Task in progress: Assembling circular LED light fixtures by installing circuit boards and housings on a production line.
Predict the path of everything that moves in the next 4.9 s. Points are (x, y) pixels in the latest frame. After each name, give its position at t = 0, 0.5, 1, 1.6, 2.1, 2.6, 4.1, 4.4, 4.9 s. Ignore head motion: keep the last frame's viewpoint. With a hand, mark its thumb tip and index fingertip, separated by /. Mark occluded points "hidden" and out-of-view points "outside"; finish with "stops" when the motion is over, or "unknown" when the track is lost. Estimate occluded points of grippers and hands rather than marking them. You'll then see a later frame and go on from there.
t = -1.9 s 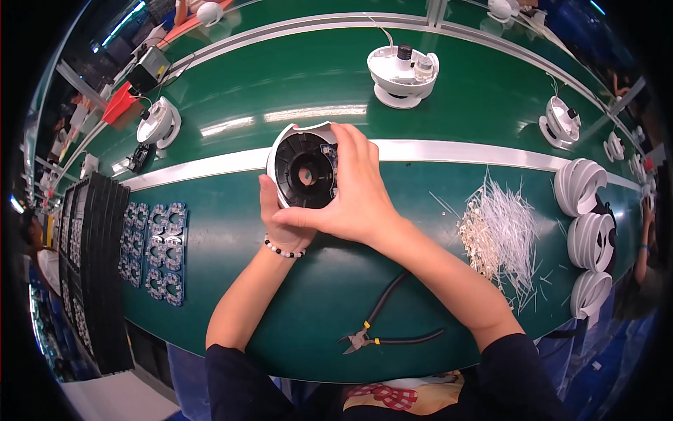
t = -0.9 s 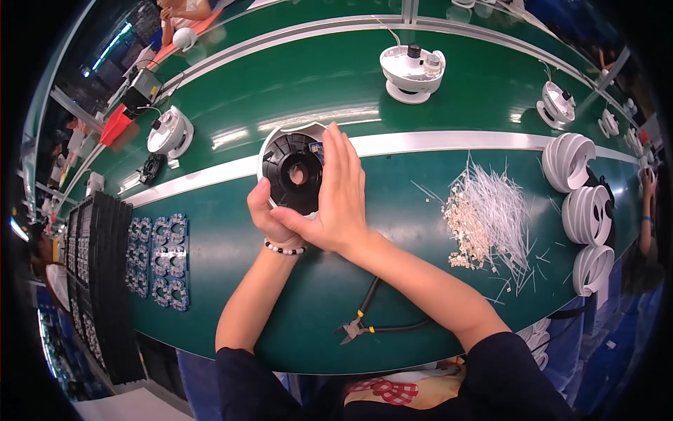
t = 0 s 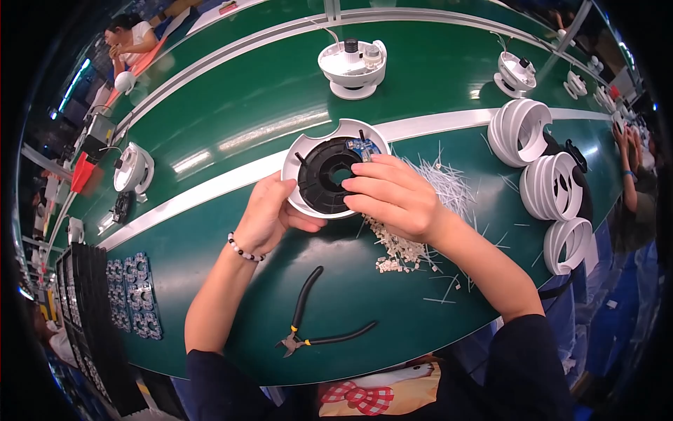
white ring housing with black disc insert: (336, 171) (378, 170) (402, 184) (395, 166) (391, 164) (397, 165) (510, 69) stops
white dome base with wires: (352, 67) (352, 67) (352, 67) (352, 67) (352, 67) (352, 67) (352, 67) (450, 63) (380, 91)
cutting pliers with black and yellow handles: (305, 332) (305, 332) (305, 332) (305, 332) (305, 332) (305, 332) (486, 293) (560, 244) (514, 104)
left hand: (290, 178)/(310, 176) (342, 189)/(332, 159) (355, 207)/(349, 161) (351, 160)/(355, 145) (344, 182)/(354, 154) (358, 148)/(372, 160) (476, 66)/(467, 82) (468, 71)/(467, 61) (389, 107)/(386, 63)
right hand: (362, 207)/(352, 198) (392, 118)/(400, 124) (385, 115)/(404, 154) (379, 122)/(389, 135) (370, 112)/(386, 136) (371, 135)/(400, 143) (502, 327)/(500, 284) (553, 301)/(521, 248) (522, 147)/(543, 106)

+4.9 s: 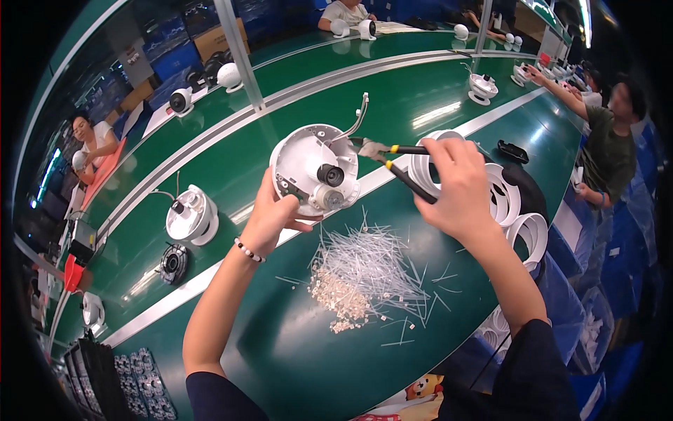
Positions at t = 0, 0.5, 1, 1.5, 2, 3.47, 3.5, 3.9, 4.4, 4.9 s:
white dome base with wires: (314, 168) (308, 185) (300, 179) (264, 163) (279, 157) (356, 128) stops
white dome base with wires: (191, 216) (191, 216) (191, 216) (191, 216) (191, 216) (319, 216) (312, 213) (205, 171) (216, 199) (216, 199)
cutting pliers with black and yellow handles: (394, 159) (368, 168) (371, 174) (360, 232) (389, 245) (388, 224) (390, 224) (405, 227) (329, 395) (306, 382)
black disc with blue circuit board: (173, 263) (173, 263) (173, 263) (173, 263) (173, 263) (173, 263) (173, 263) (173, 263) (173, 263) (266, 205)
left hand: (295, 203)/(289, 161) (288, 223)/(283, 174) (284, 213)/(275, 167) (247, 177)/(252, 175) (241, 169)/(263, 180) (309, 255)/(288, 210) (303, 248)/(280, 203) (200, 194)/(209, 185) (221, 211)/(225, 212) (238, 204)/(233, 194)
right hand: (423, 189)/(426, 144) (406, 189)/(399, 148) (407, 198)/(402, 163) (379, 254)/(390, 223) (399, 263)/(404, 227) (397, 254)/(406, 220) (398, 253)/(408, 219) (404, 253)/(415, 214) (367, 393)/(339, 365) (347, 385)/(348, 361)

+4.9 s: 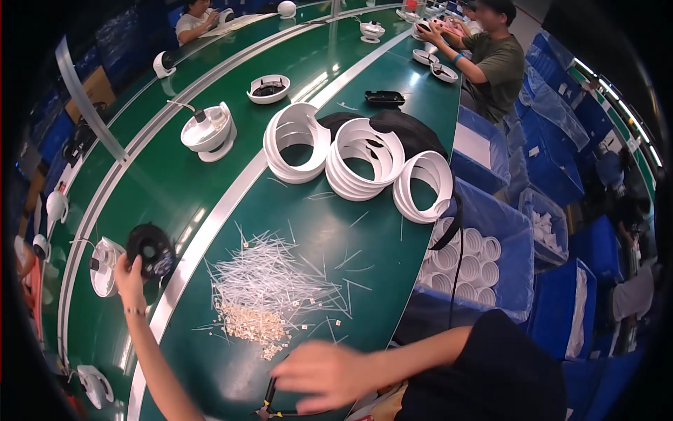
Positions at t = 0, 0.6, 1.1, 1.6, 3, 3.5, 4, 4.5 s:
cutting pliers with black and yellow handles: (273, 405) (287, 403) stops
black disc with blue circuit board: (150, 253) (129, 350) (135, 360) (142, 355) (187, 355) (196, 355) (204, 355) (166, 233)
white plastic ring housing: (424, 186) (429, 179) (386, 107) (248, 373) (197, 344) (203, 350) (208, 354) (170, 232)
left hand: (135, 260)/(128, 252) (150, 354)/(146, 343) (161, 356)/(143, 347) (162, 357)/(143, 351) (143, 372)/(148, 348) (134, 385)/(152, 356) (148, 389)/(157, 361) (116, 284)/(125, 271)
right hand: (304, 395)/(287, 373) (419, 185)/(430, 178) (387, 222)/(390, 208) (267, 407)/(209, 364) (201, 405)/(139, 338) (210, 408)/(142, 370) (213, 411)/(147, 367) outside/(266, 400)

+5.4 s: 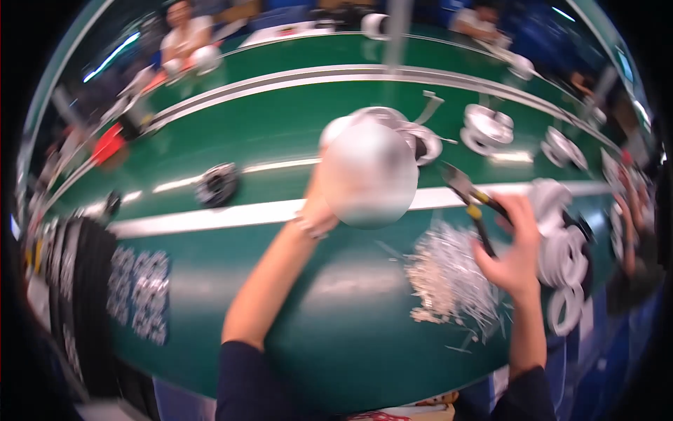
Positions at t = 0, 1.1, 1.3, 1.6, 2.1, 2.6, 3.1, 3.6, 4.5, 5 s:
white dome base with wires: (368, 153) (401, 143) (397, 123) (419, 139) (419, 139) (419, 139) (419, 139) (419, 139) (419, 139) hidden
cutting pliers with black and yellow handles: (478, 206) (478, 253) (395, 356) (350, 365) stops
black disc with blue circuit board: (217, 185) (217, 185) (217, 185) (217, 185) (299, 173) (309, 177) (318, 184) (329, 182) (326, 240) (320, 234)
white plastic ring housing: (567, 309) (567, 309) (567, 309) (567, 309) (575, 311) (502, 277) (356, 305) (353, 288) (329, 244) (345, 230)
left hand: (368, 172)/(360, 137) (360, 175)/(346, 121) (349, 144)/(353, 132) (334, 135)/(344, 144) (281, 164)/(269, 142) (286, 170)/(288, 163) (301, 189)/(296, 176) (322, 205)/(308, 174) (293, 194)/(347, 209) (325, 204)/(351, 199)
right hand: (485, 242)/(498, 200) (481, 281)/(494, 244) (416, 369)/(412, 339) (372, 393)/(377, 360) (562, 309)/(566, 314) (502, 329)/(510, 316) (359, 342)/(365, 270) (357, 332)/(365, 247) (331, 295)/(349, 193) (339, 275)/(357, 187)

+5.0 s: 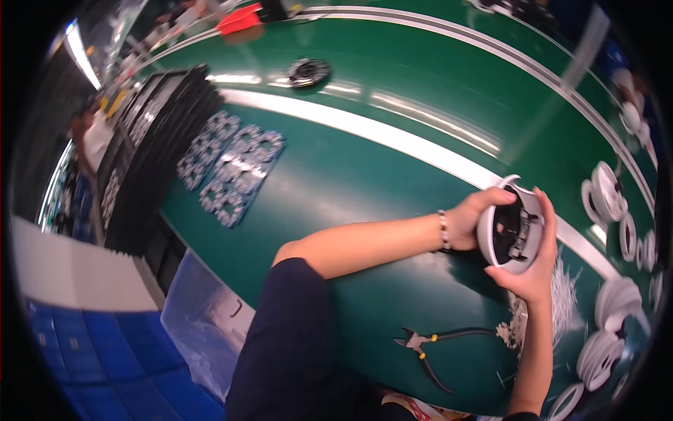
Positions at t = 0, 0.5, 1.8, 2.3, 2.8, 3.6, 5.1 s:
black disc with blue circuit board: (512, 226) (504, 179) (527, 133) stops
white plastic ring housing: (511, 226) (504, 178) (628, 220) stops
black disc with blue circuit board: (308, 73) (308, 73) (308, 73) (308, 73) (308, 73) (308, 73) (455, 129)
blue circuit board panel: hidden (145, 111) (145, 111) (96, 105) (114, 107) (368, 217) (323, 214)
left hand: (507, 190)/(525, 197) (481, 145)/(491, 147) (149, 121)/(140, 126) (95, 82)/(93, 79) (103, 59)/(111, 39) (351, 354)/(333, 348) (435, 111)/(432, 97)
right hand: (485, 267)/(539, 192) (504, 264)/(558, 214) (516, 288)/(571, 255) (544, 303)/(606, 293) (558, 327)/(617, 318) (526, 390)/(590, 378) (412, 347)/(444, 290)

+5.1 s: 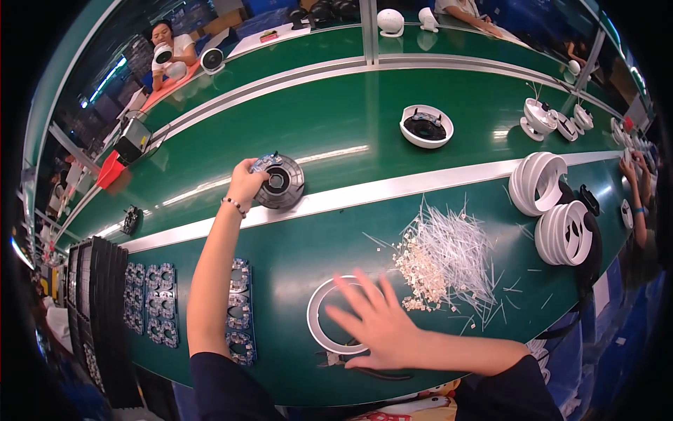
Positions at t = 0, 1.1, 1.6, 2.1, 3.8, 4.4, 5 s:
black disc with blue circuit board: (278, 181) (307, 246) (291, 233) (273, 229) (243, 248) (249, 266) (296, 265)
white plastic ring housing: (343, 314) (345, 215) (319, 222) (343, 221) (294, 235) (284, 255) (297, 259)
left hand: (268, 173)/(263, 161) (286, 226)/(301, 217) (302, 266)/(300, 213) (245, 226)/(267, 209) (240, 230)/(259, 206) (228, 221)/(288, 214) (250, 247)/(286, 225)
right hand: (351, 361)/(333, 307) (344, 225)/(352, 198) (313, 290)/(346, 172) (360, 301)/(360, 158) (288, 282)/(325, 178) (290, 305)/(286, 204) (294, 305)/(320, 208)

